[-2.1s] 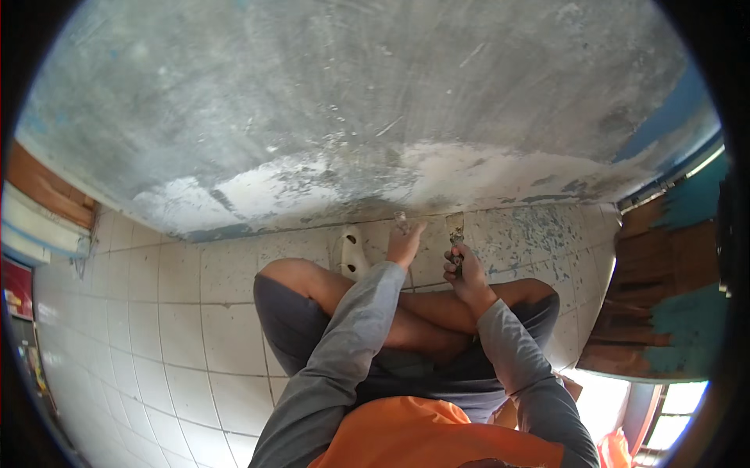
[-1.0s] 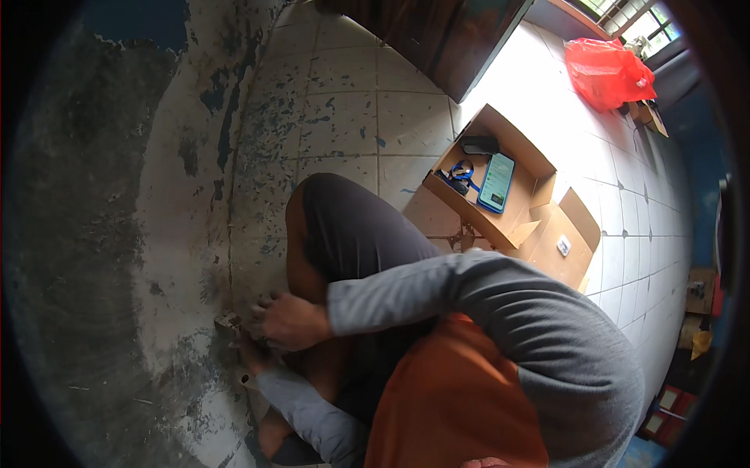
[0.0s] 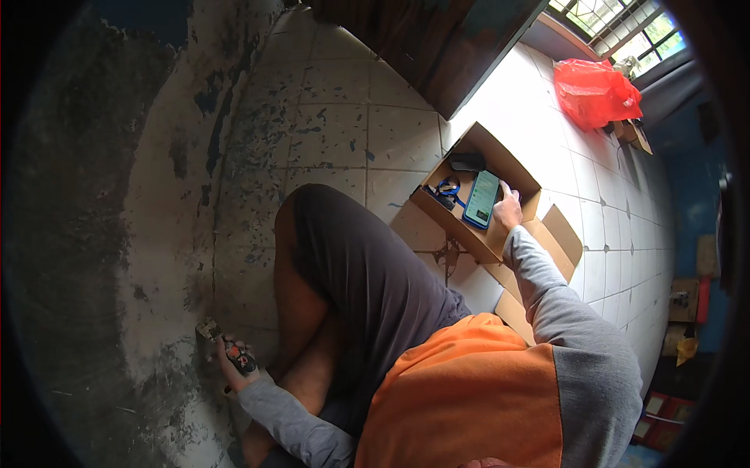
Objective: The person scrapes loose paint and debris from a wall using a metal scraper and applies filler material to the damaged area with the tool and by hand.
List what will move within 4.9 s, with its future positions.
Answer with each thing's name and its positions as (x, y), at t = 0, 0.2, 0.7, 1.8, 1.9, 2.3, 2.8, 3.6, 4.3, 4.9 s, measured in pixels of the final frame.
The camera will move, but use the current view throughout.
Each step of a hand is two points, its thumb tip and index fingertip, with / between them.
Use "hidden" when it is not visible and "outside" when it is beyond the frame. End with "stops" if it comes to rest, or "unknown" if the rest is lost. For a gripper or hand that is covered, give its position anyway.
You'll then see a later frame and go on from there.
metal scraper with patterned handle: (226, 345) (227, 344) (226, 345) (228, 343) (232, 337) (228, 331) (226, 329) (234, 296) (220, 296) (231, 277)
left hand: (216, 338)/(222, 339) (217, 337)/(223, 338) (217, 338)/(223, 339) (220, 334)/(227, 336) (223, 330)/(229, 328) (225, 327)/(231, 323) (224, 330)/(217, 328) (223, 329)/(232, 322) (219, 330)/(227, 342) (226, 319)/(234, 321)
right hand: (502, 203)/(502, 180) (503, 204)/(504, 181) (497, 220)/(495, 196) (464, 167)/(463, 162) (385, 187)/(396, 182) (233, 348)/(208, 315) (240, 333)/(242, 333) (239, 301)/(242, 297) (225, 292)/(227, 304) (228, 282)/(231, 294)

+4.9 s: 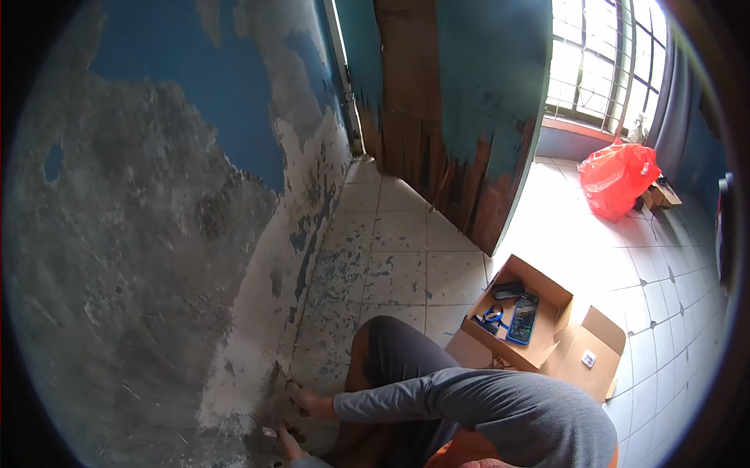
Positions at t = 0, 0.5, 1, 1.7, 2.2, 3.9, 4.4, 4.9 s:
metal scraper with patterned handle: (291, 387) (276, 400) (282, 397) (282, 387) (280, 391) (291, 405) (288, 402) (278, 398)
rolled pinkish sandpaper: (270, 432) (259, 440) (259, 441) (265, 437) (262, 436) (233, 467) (243, 458) (240, 455)
left hand: (279, 420)/(285, 424) (264, 422)/(269, 427) (264, 420)/(266, 426) (274, 419)/(275, 425) (269, 422)/(269, 428) (232, 446)/(219, 459) (240, 453)/outside (239, 447)/outside
right hand: (287, 391)/(288, 400) (272, 398)/(273, 411) (276, 399)/(278, 411) (270, 399)/(266, 392) (278, 397)/(278, 386) (282, 409)/(280, 403) (288, 403)/(286, 407) (282, 404)/(281, 393)

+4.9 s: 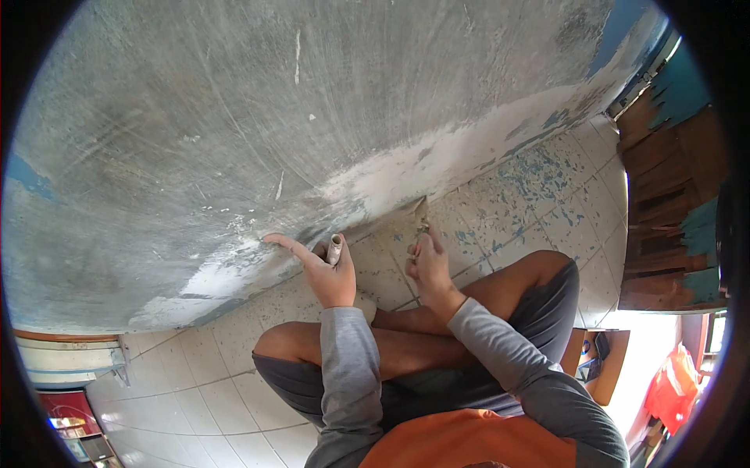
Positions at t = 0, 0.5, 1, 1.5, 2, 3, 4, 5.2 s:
metal scraper with patterned handle: (423, 226) (429, 225) (411, 231) (427, 225) (440, 218) (427, 221) (421, 223) (418, 222)
right hand: (424, 237)/(427, 223) (421, 240)/(424, 224) (416, 240)/(419, 226) (418, 236)/(415, 227) (428, 228)/(430, 218) (423, 234)/(424, 221) (418, 230)/(422, 219) (423, 219)/(425, 210)

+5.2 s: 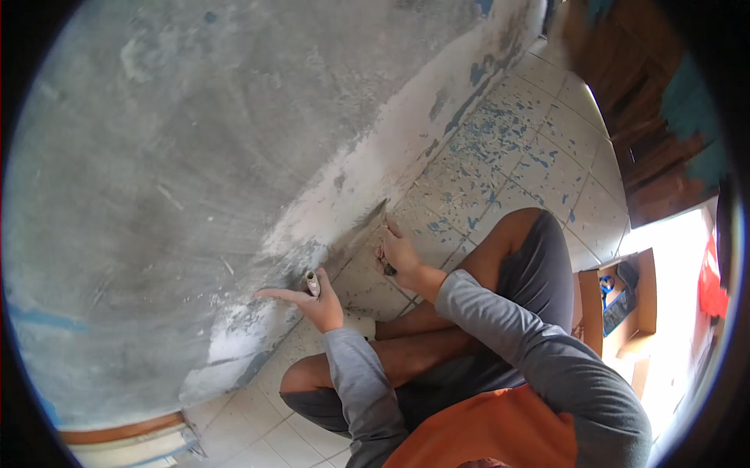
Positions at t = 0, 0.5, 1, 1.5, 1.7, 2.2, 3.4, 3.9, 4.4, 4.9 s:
metal scraper with patterned handle: (386, 229) (393, 253) (396, 250) (397, 252) (403, 247) (398, 247) (367, 273) (364, 291) (372, 278) (368, 273)
rolled pinkish sandpaper: (313, 283) (320, 278) (373, 262) (369, 258) (365, 250) (343, 262) hidden (328, 267) (334, 259) (333, 250)
left hand: (318, 270)/(258, 288) (324, 269)/(265, 285) (378, 265)/(333, 249) (370, 257)/(367, 260) (363, 253)/(357, 257) (329, 261)/(318, 263) (313, 266)/(325, 261) (315, 271)/(315, 268) (329, 263)/(326, 260) (329, 264)/(324, 255)
right hand: (387, 226)/(390, 215) (390, 245)/(391, 254) (395, 249)/(404, 256) (399, 248)/(406, 257) (396, 247)/(396, 250) (386, 258)/(387, 248) (365, 291)/(364, 264) (390, 300)/(375, 280) (395, 287)/(383, 267) (387, 281)/(377, 262)

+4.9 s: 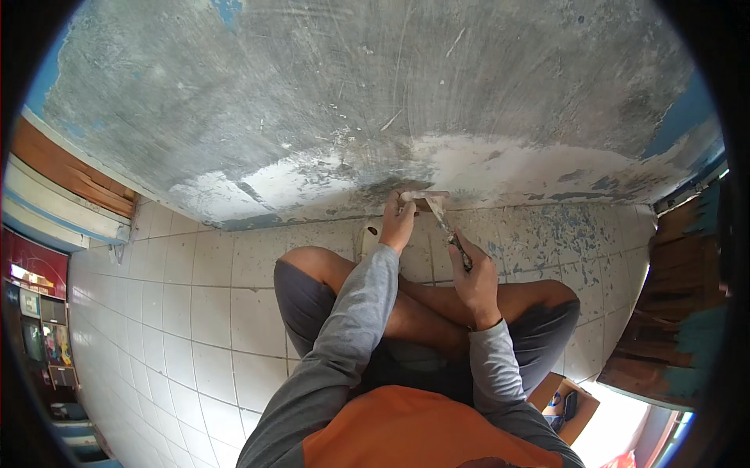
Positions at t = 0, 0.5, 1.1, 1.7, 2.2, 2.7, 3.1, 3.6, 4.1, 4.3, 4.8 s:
metal scraper with patterned handle: (449, 232) (446, 231) (442, 222) (445, 214) (431, 201) (432, 198) (431, 202) (437, 198) (428, 208) (430, 211) (479, 220)
rolled pinkish sandpaper: (424, 195) (433, 195) (441, 186) (444, 184) (427, 172) (425, 163) (421, 172) (422, 164) (465, 246) stops
left hand: (413, 202)/(412, 193) (417, 200)/(422, 188) (428, 201)/(417, 198) (432, 198)/(439, 200) (426, 190)/(434, 193) (427, 177)/(434, 183) (429, 186)/(434, 190) (430, 177)/(437, 184) (424, 191)/(428, 194) (399, 190)/(419, 195) (454, 225)/(453, 228)
right hand: (458, 249)/(461, 230) (448, 251)/(456, 228) (439, 243)/(456, 222) (427, 240)/(449, 223) (424, 231)/(427, 219) (423, 222)/(425, 216) (423, 227)/(423, 219) (424, 223)/(425, 218) (424, 233)/(421, 238) (434, 231)/(432, 243) (472, 236)/(452, 247)

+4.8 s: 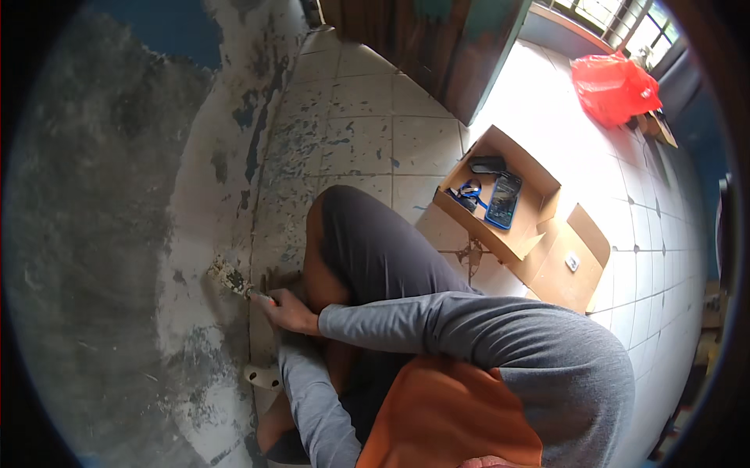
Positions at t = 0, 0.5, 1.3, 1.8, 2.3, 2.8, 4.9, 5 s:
metal scraper with patterned handle: (243, 287) (241, 294) (229, 316) (234, 338) (249, 346) (252, 339) (244, 330) (244, 333)
left hand: (257, 297)/(264, 293) (254, 308)/(260, 303) (242, 320)/(243, 312) (235, 351)/(233, 340) (231, 346)/(240, 336) (234, 343)/(241, 333) (223, 333)/(233, 318) (223, 335)/(237, 319)
right hand: (254, 299)/(268, 314) (253, 297)/(261, 311) (248, 329)/(251, 324) (257, 333)/(260, 327) (285, 191)/(285, 150) (469, 55)/(483, 30) (241, 279)/(191, 257) (225, 287)/(210, 278)

